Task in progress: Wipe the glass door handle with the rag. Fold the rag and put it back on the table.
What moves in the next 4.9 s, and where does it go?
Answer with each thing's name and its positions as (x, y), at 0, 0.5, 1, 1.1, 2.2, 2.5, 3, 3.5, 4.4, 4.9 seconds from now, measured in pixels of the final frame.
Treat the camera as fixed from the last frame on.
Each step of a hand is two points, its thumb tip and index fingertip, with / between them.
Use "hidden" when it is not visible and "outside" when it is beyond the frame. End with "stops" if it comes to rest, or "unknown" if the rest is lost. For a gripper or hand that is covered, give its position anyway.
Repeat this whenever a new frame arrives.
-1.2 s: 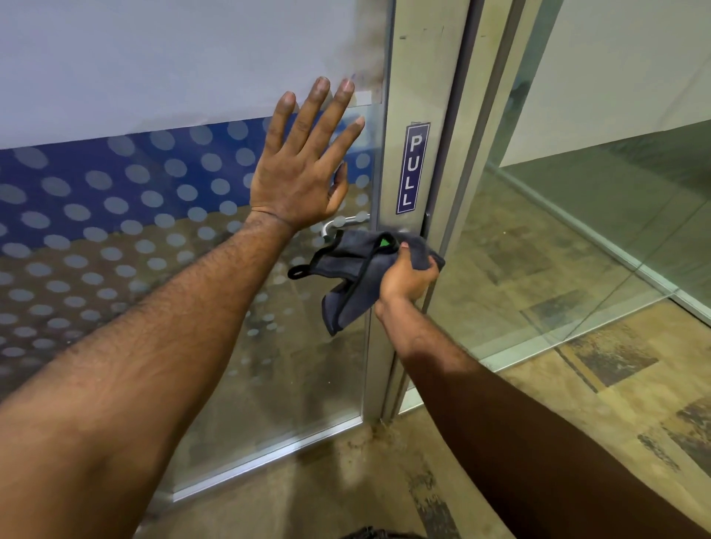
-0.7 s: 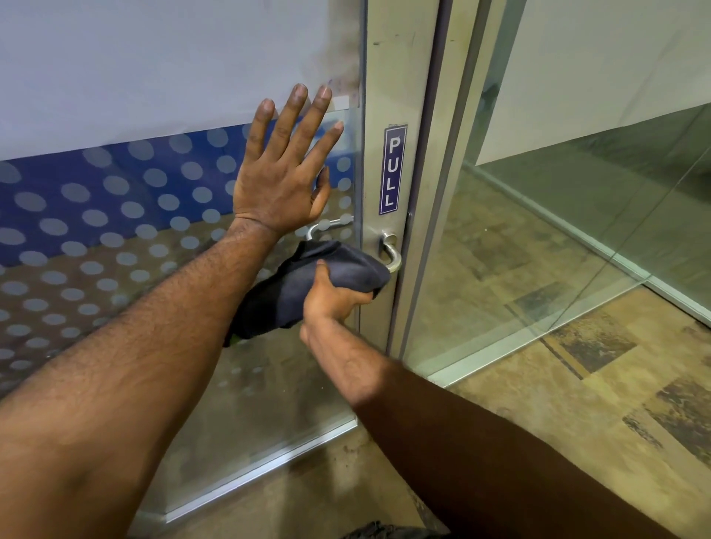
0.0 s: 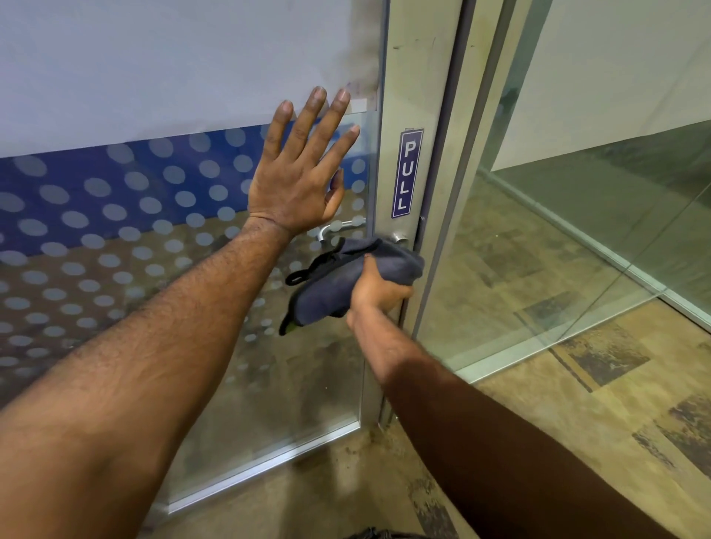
dark grey and green rag: (347, 280) (337, 302) (376, 296) (378, 287) (381, 395) (416, 426) (494, 440) (537, 454) (607, 451) (646, 447)
left hand: (336, 164)/(350, 110) (339, 164)/(351, 109) (337, 167)/(348, 117) (339, 175)/(351, 124) (371, 357)/(370, 328) (413, 378)/(406, 377) (499, 419)/(493, 423) (483, 393)/(481, 407) (466, 401)/(471, 404) (505, 367)/(500, 368)
right hand: (366, 252)/(399, 279) (328, 300)/(385, 288) (374, 280)/(415, 263) (383, 259)/(423, 249) (370, 393)/(392, 357) (410, 404)/(431, 370) (486, 445)/(503, 392) (612, 454)/(612, 449) outside outside

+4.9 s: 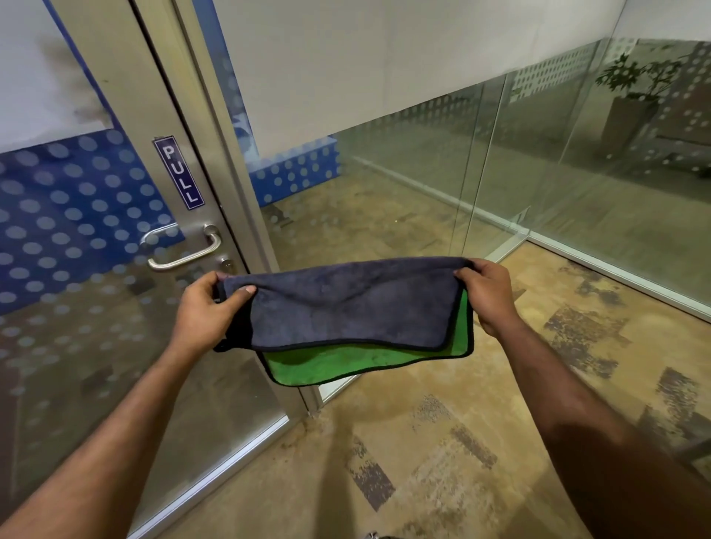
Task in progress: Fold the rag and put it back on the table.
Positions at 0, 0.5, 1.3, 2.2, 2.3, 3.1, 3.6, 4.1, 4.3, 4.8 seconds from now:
dark grey and green rag: (353, 315) (361, 359) (386, 390) (508, 471) (547, 465) (705, 489) outside outside outside outside
left hand: (250, 288)/(241, 289) (355, 294)/(350, 303) (328, 361)/(292, 325) (455, 385)/(455, 388) (478, 389)/(451, 382) (644, 462)/(621, 431) (703, 463)/(683, 441) outside outside outside
right hand: (458, 274)/(447, 267) (365, 306)/(357, 314) (415, 343)/(388, 337) (579, 476)/(625, 393) (629, 471)/(673, 416) outside outside outside outside outside

